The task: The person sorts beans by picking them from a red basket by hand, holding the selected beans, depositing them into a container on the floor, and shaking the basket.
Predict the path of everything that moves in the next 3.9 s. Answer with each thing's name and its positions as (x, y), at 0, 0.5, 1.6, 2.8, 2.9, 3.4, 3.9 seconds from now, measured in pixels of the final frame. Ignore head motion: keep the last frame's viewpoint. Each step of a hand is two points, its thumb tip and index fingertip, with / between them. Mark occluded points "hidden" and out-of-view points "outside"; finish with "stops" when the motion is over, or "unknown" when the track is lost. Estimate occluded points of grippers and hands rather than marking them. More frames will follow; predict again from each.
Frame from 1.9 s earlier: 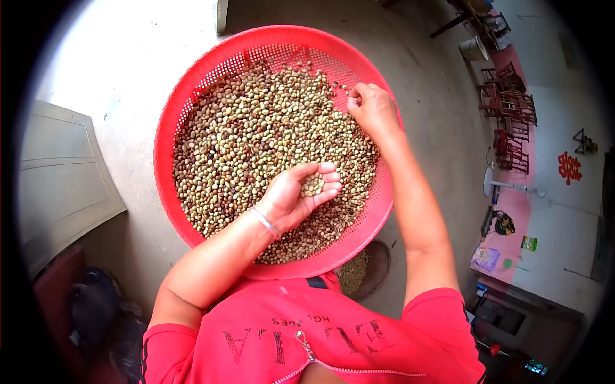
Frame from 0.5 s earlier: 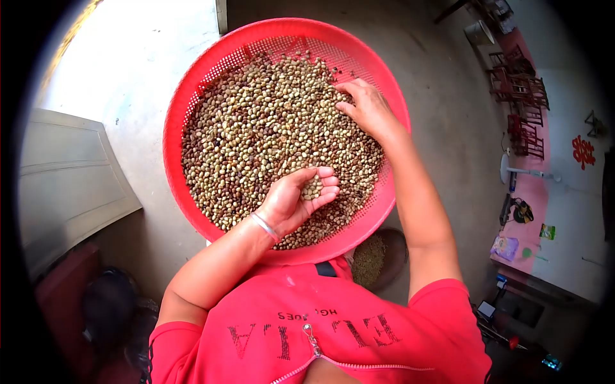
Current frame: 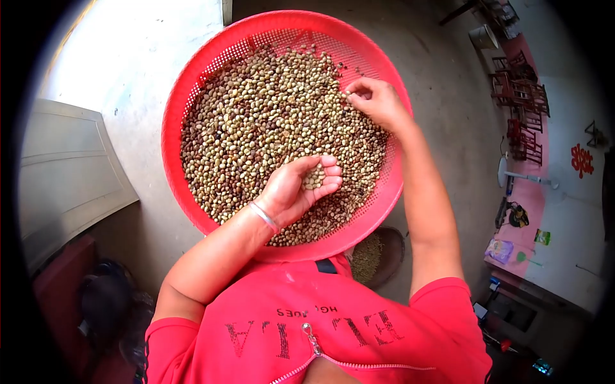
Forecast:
handful of pale green beans: (313, 178) (323, 166) (309, 205) (304, 180) (304, 179) (311, 171) (309, 183)
left hand: (316, 157)/(332, 161) (324, 144)/(343, 146) (314, 188)/(330, 191) (306, 159)/(324, 161) (306, 158)/(324, 160) (308, 148)/(332, 148) (313, 160)/(328, 165)
right hand: (351, 101)/(350, 91) (365, 103)/(363, 93) (318, 130)/(319, 116) (332, 101)/(335, 93) (338, 100)/(338, 94) (340, 145)/(332, 135) (332, 107)/(332, 95)

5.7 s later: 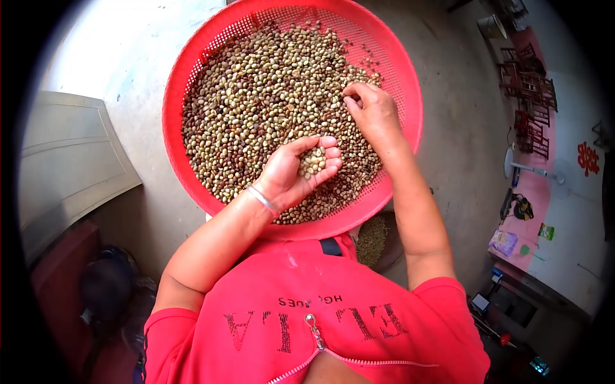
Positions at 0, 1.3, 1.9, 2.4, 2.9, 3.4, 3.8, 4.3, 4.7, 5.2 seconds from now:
handful of pale green beans: (311, 162) (313, 156) (322, 146) (318, 157) (317, 157) (325, 147) (323, 149) (325, 148) (325, 157) (329, 147)
left hand: (315, 139)/(332, 142) (316, 133)/(334, 136) (320, 124)/(340, 125) (322, 133)/(335, 136) (320, 136)/(336, 139) (324, 126)/(348, 128) (323, 128)/(342, 127) (320, 126)/(344, 123) (326, 135)/(350, 132) (322, 122)/(347, 113)
right hand: (347, 100)/(348, 91) (345, 80)/(347, 71) (365, 102)/(359, 96) (363, 88)/(365, 75) (361, 88)/(361, 76) (363, 115)/(356, 109) (366, 91)/(371, 87) (355, 144)/(353, 134) (342, 159)/(344, 151) (351, 169)/(355, 156)

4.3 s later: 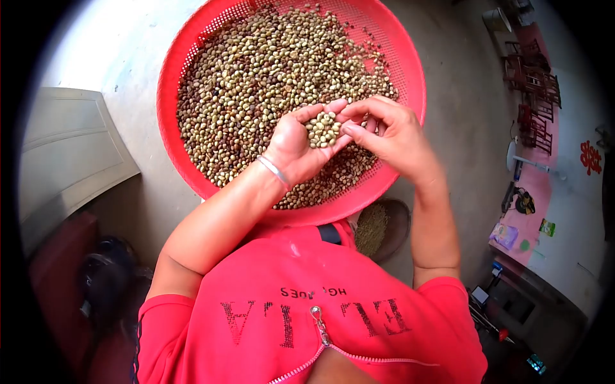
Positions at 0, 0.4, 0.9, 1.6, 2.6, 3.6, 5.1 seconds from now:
handful of pale green beans: (323, 130) (323, 138) (327, 127) (326, 136) (325, 143) (318, 134) (321, 134)
left hand: (318, 107)/(343, 104) (324, 115)/(349, 113) (320, 101)/(345, 92) (322, 114)/(345, 105) (324, 121)/(349, 117) (314, 114)/(337, 105) (318, 111)/(338, 100)
right hand: (355, 124)/(352, 114) (341, 140)/(342, 131) (350, 150)/(354, 136) (338, 153)/(344, 149) (332, 159)/(338, 156) (329, 153)/(333, 148) (349, 147)/(351, 137)

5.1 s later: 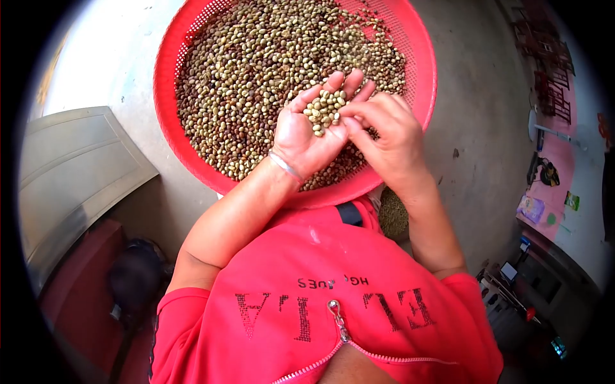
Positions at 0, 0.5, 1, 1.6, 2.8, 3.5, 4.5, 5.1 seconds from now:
red plastic basket of beans: (295, 82) (295, 82) (295, 82) (295, 82) (306, 77) (299, 79) (296, 90) (296, 90)
handful of pale green beans: (324, 110) (338, 104) (377, 119) (463, 163) hidden hidden hidden hidden
left hand: (317, 87)/(337, 72) (332, 79)/(361, 71) (376, 75)/(396, 57) (470, 180)/(479, 172) (391, 170)/(402, 158) (180, 128)/(180, 122) (198, 167)/(161, 150) (336, 183)/(342, 188)
right hand: (355, 120)/(355, 110) (395, 92)/(379, 80) (384, 91)/(361, 76) (457, 136)/(459, 131) (380, 166)/(381, 171) (428, 81)/(428, 69) (378, 153)/(379, 143) (352, 159)/(358, 147)

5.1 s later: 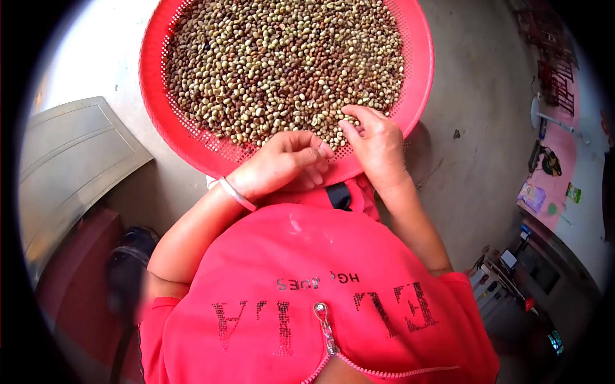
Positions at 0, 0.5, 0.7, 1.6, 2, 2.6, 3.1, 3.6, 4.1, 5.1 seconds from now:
handful of pale green beans: hidden (326, 137) (324, 135) (327, 140) (328, 139) (331, 138) (329, 128) (329, 136) (314, 130) (281, 120)
left hand: (324, 148)/(331, 155) (321, 113)/(353, 118) (324, 114)/(356, 119) (331, 122)/(350, 128) (332, 123)/(351, 130) (334, 121)/(356, 128) (331, 110)/(356, 115) (332, 117)/(353, 123) (330, 116)/(351, 122) (278, 95)/(304, 94)
right hand: (343, 125)/(349, 113) (377, 119)/(382, 104) (368, 115)/(376, 95) (362, 109)/(371, 92) (368, 102)/(372, 98) (382, 85)/(386, 74) (372, 109)/(371, 92) (385, 48)/(393, 43) (389, 51)/(393, 45) (303, 31)/(302, 20)

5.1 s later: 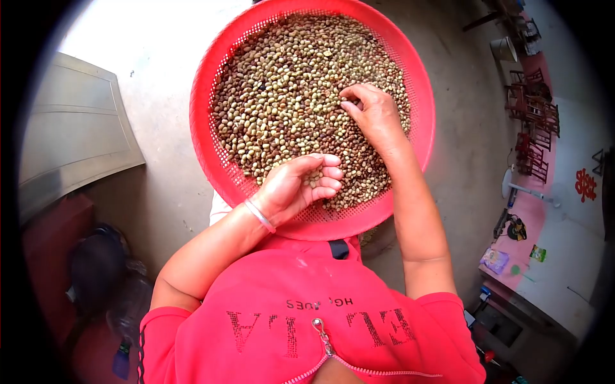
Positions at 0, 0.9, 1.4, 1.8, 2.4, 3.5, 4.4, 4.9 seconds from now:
handful of pale green beans: (312, 178) (308, 165) (311, 157) (314, 155) (314, 147) (322, 120) (318, 112) (313, 111)
left hand: (316, 156)/(336, 161) (313, 144)/(332, 148) (312, 134)/(334, 137) (319, 133)/(339, 136) (315, 123)/(336, 127) (326, 100)/(346, 105) (316, 90)/(340, 90) (312, 94)/(334, 88)
right hand: (345, 105)/(347, 94) (340, 88)/(344, 74) (351, 94)/(348, 84) (350, 72)/(358, 64) (355, 65)/(356, 60) (349, 44)/(351, 35) (356, 49)/(355, 41) (346, 36)/(352, 33)

